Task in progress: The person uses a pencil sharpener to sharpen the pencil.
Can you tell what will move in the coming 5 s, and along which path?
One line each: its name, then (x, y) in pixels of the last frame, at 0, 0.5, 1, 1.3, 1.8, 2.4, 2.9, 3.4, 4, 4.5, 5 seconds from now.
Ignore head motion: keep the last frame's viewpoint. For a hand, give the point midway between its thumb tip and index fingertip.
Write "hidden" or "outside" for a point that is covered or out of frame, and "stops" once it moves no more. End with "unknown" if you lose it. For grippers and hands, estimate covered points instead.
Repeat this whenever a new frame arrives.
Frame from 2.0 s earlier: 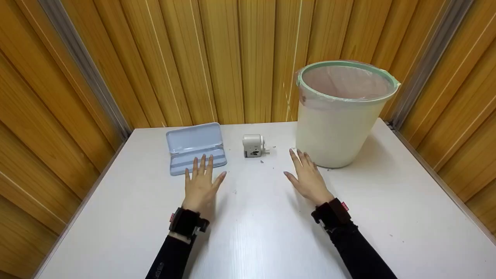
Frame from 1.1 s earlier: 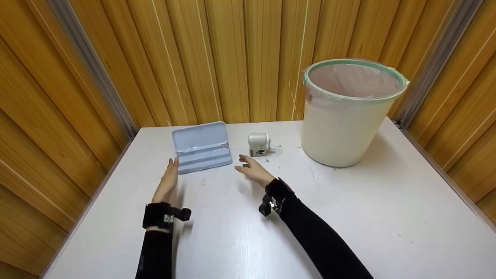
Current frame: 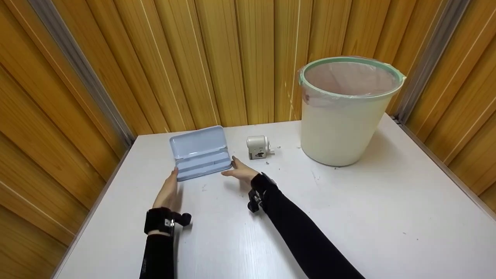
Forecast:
light blue pencil case: (201, 153) (200, 162) (204, 170) (207, 174) (217, 180) (233, 186) (243, 189) stops
pencil: (201, 154) (201, 163) (204, 171) (207, 174) (218, 180) (233, 187) (240, 190) (240, 191) (238, 192) (236, 203) (235, 199)
left hand: (178, 173) (176, 183) (178, 191) (183, 197) (192, 205) (204, 204) (214, 209) (219, 202) (243, 208) (243, 208) (240, 204)
right hand: (232, 167) (233, 169) (241, 176) (245, 179) (256, 187) (272, 199) (281, 199) stops

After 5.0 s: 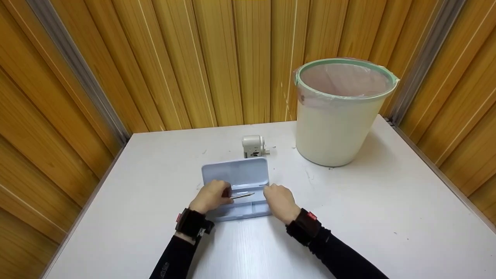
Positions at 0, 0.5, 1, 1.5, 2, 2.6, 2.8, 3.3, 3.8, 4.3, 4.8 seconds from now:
white hand-crank pencil sharpener: (253, 146) (253, 146) (253, 146) (253, 146) (253, 146) (253, 146) (253, 146) (261, 146) (273, 152) (281, 165) (292, 181)
right hand: (275, 198) (275, 198) (274, 152) (267, 143) (266, 145) (263, 144) (262, 145) (271, 145) (281, 151) (291, 163) (303, 178)

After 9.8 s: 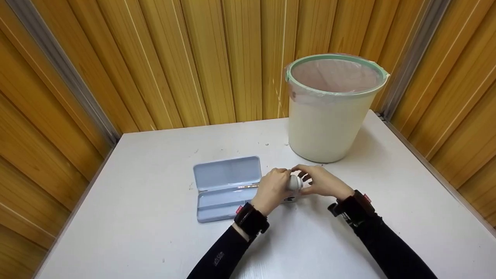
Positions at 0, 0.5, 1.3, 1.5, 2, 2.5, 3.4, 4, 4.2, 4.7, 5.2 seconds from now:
right hand: (300, 186) (307, 194) (309, 197) (309, 197) (309, 197) (309, 200) (313, 200) (312, 194) (312, 192) (307, 178) (305, 174)

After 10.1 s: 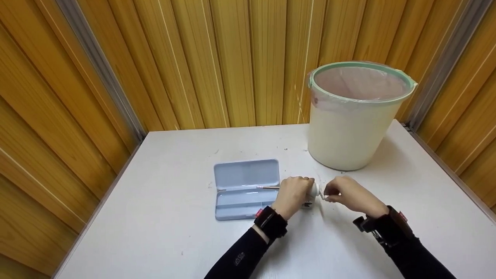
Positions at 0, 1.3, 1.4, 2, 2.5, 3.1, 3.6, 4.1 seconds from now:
right hand: (330, 203) (324, 178) (324, 179) (323, 189) (324, 194) (326, 202) (326, 205) (326, 209)

